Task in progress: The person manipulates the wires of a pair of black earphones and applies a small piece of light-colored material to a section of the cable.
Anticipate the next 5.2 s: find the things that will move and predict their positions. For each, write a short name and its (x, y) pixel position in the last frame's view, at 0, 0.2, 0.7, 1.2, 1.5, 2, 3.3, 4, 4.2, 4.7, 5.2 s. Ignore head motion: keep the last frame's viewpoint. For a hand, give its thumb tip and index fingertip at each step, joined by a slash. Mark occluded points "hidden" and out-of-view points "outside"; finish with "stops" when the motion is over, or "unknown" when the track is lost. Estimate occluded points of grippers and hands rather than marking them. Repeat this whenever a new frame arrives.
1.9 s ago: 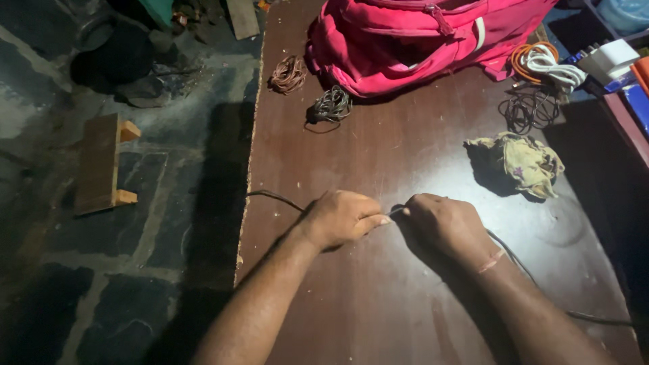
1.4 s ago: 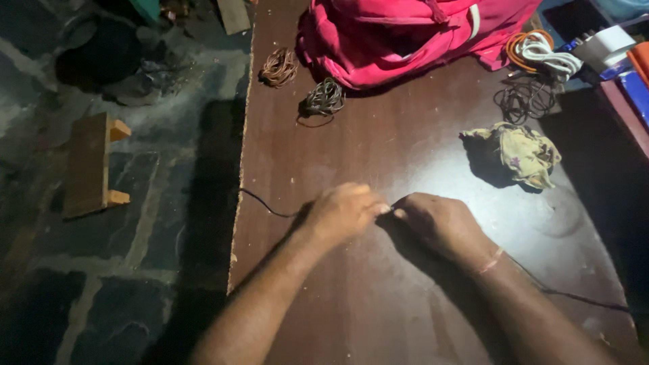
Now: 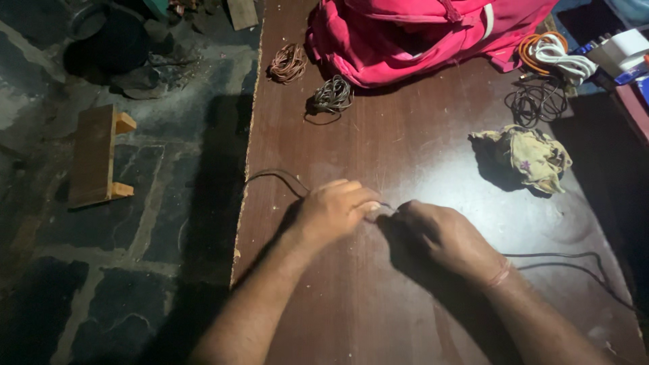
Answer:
long black cable: (387, 206) (390, 213) (384, 220) (397, 207) (397, 209) (395, 217) (397, 217) (402, 208) (389, 183) (370, 172) (392, 185)
left hand: (378, 206)/(376, 196) (373, 211)/(376, 204) (377, 219)/(376, 213) (393, 217)/(396, 197) (382, 207)/(380, 199) (381, 209)/(378, 203) (395, 219)/(393, 207) (391, 215)/(395, 199) (340, 179)/(344, 170) (319, 175)/(321, 142) (344, 185)/(354, 174)
right hand: (413, 225)/(406, 215) (404, 225)/(398, 216) (409, 232)/(392, 213) (411, 230)/(403, 211) (423, 217)/(420, 211) (414, 226)/(406, 220) (413, 233)/(408, 223) (419, 223)/(416, 213) (433, 224)/(434, 218) (434, 199)/(442, 197) (441, 209)/(440, 206)

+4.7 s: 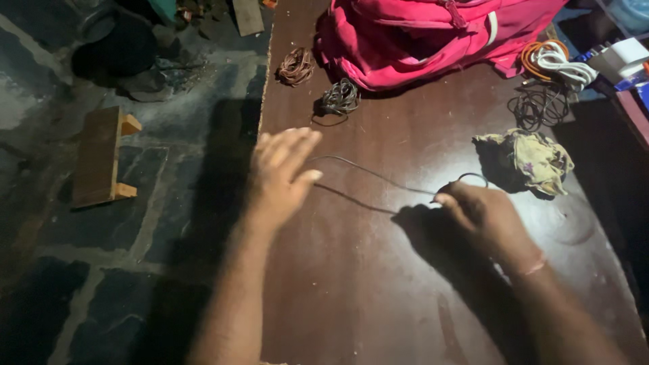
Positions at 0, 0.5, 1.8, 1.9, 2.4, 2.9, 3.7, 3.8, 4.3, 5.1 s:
long black cable: (373, 173) (395, 185) (405, 192) (405, 192) (402, 183) (375, 200) (395, 204) (414, 210) (328, 189) (320, 188)
pale yellow cloth rag: (536, 160) (536, 160) (536, 160) (536, 160) (536, 160) (536, 160) (536, 160) (536, 160) (554, 164) (396, 200)
left hand: (324, 175)/(326, 143) (348, 186)/(358, 174) (382, 192)/(377, 189) (382, 192)/(377, 189) (366, 181)/(363, 180) (335, 182)/(337, 180) (369, 193)/(370, 173) (403, 220)/(405, 196) (397, 203)/(395, 199) (389, 223)/(394, 218)
right hand: (437, 200)/(445, 199) (444, 209)/(443, 207) (435, 212)/(432, 206) (440, 208)/(436, 205) (454, 196)/(448, 188) (428, 236)/(432, 233) (442, 220)/(455, 221) (438, 222)/(449, 220) (559, 170)/(562, 149) (421, 223)/(408, 193)

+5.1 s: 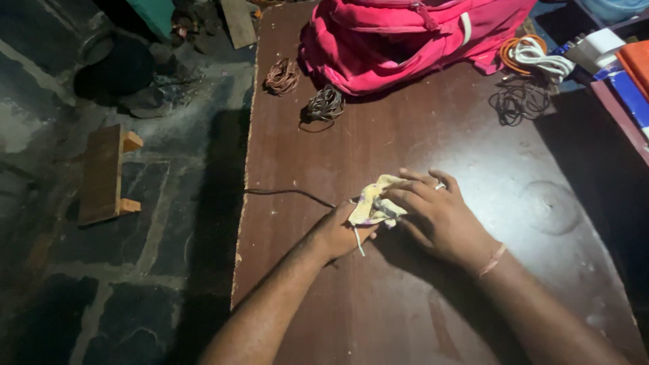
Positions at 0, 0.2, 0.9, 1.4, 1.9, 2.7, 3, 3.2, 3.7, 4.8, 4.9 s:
long black cable: (308, 195) (295, 184) (315, 186) (315, 185) (315, 187) (315, 185) (317, 186) (317, 188) (317, 189) (305, 189) (305, 191)
pale yellow cloth rag: (379, 203) (393, 200) (394, 215) (406, 217) (400, 214) (398, 217) (391, 227) (400, 224) (390, 206) (383, 196) (385, 197)
left hand: (377, 225)/(382, 220) (369, 200)/(374, 185) (387, 220)/(393, 180) (390, 227)/(401, 183) (385, 225)/(387, 196) (382, 206)/(387, 202) (380, 206)/(388, 208) (394, 233)/(393, 210) (381, 210)/(388, 217) (351, 181)/(379, 194) (351, 182)/(380, 193)
right hand: (405, 223)/(389, 195) (407, 225)/(403, 203) (412, 210)/(409, 200) (420, 204)/(423, 195) (422, 207)/(417, 186) (431, 223)/(432, 224) (412, 223)/(402, 207) (415, 207)/(409, 205) (412, 207)/(409, 178) (424, 210)/(415, 201) (425, 212)/(415, 202)

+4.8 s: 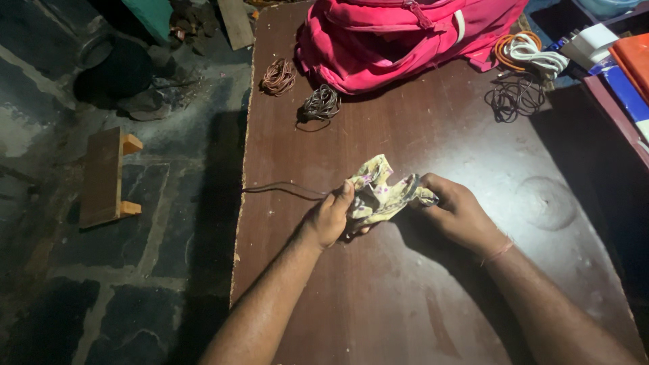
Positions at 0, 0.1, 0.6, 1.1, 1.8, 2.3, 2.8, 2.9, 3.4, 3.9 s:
pale yellow cloth rag: (380, 195) (383, 196) (388, 203) (430, 181) (409, 202) (451, 184) (394, 210) (396, 223) (388, 212) (390, 210)
left hand: (348, 180)/(376, 192) (348, 181)/(377, 192) (372, 203)/(386, 184) (378, 219)/(381, 171) (371, 214)/(378, 194) (353, 194)/(362, 192) (360, 204)/(368, 194) (360, 217)/(371, 205) (373, 223)/(379, 214) (399, 225)/(397, 181)
right hand: (421, 207)/(412, 198) (422, 210)/(412, 200) (401, 227)/(404, 176) (476, 173)/(476, 157) (435, 234)/(413, 182) (456, 183)/(454, 165) (420, 234)/(403, 213) (411, 240)/(393, 208) (398, 231)/(387, 192) (399, 235)/(393, 189)

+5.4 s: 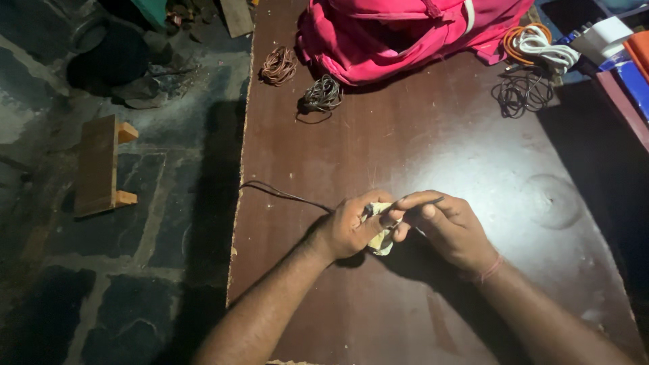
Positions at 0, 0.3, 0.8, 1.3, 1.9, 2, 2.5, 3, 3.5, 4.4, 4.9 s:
long black cable: (311, 202) (312, 194) (433, 262) (440, 250) (317, 214) (314, 213) (423, 220) (408, 209) (408, 195) (439, 228) (412, 217)
pale yellow cloth rag: (379, 225) (380, 237) (398, 252) (355, 224) (413, 230) (406, 233) (340, 209) (392, 209) (354, 198) (362, 204) (390, 215)
left hand: (396, 219)/(398, 217) (391, 243)/(394, 223) (405, 265)/(404, 246) (363, 232)/(364, 216) (418, 237)/(414, 220) (411, 237)/(408, 221) (347, 220)/(348, 200) (397, 219)/(393, 199) (361, 207)/(358, 188) (372, 210)/(370, 192) (399, 225)/(394, 202)
right hand: (420, 211)/(403, 208) (416, 218)/(414, 242) (480, 298)/(493, 296) (604, 326)/(584, 308) (443, 244)/(432, 231) (444, 244)/(434, 234) (531, 256)/(525, 242) (422, 228)/(417, 216) (466, 217)/(456, 201) (558, 291)/(549, 252) (424, 239)/(413, 212)

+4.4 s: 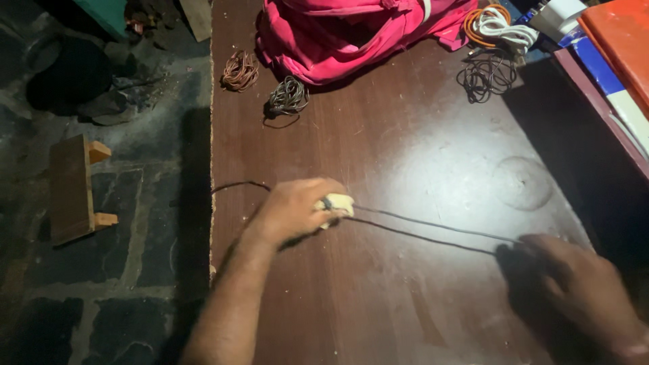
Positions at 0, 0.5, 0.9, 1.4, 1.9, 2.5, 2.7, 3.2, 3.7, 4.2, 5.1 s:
long black cable: (416, 221) (386, 214) (377, 202) (377, 199) (380, 198) (379, 200) (388, 204) (383, 177) (388, 198) (390, 191) (379, 188)
pale yellow cloth rag: (336, 206) (364, 215) (332, 204) (339, 195) (348, 204) (353, 202) (370, 213) (322, 188) (374, 211) (357, 200) (351, 196)
left hand: (346, 211)/(343, 193) (373, 224)/(366, 202) (344, 213)/(339, 193) (345, 205)/(339, 185) (358, 213)/(350, 190) (361, 213)/(352, 190) (378, 222)/(369, 199) (337, 198)/(328, 178) (378, 220)/(370, 198) (367, 213)/(357, 188) (357, 208)/(349, 186)
right hand: (539, 271)/(526, 234) (399, 234)/(387, 209) (431, 216)/(413, 203) (457, 193)/(440, 164) (415, 213)/(404, 202) (423, 208)/(402, 183) (398, 227)/(389, 215) (457, 182)/(442, 172) (403, 220)/(389, 204) (436, 193)/(421, 192) (434, 197)/(413, 171)

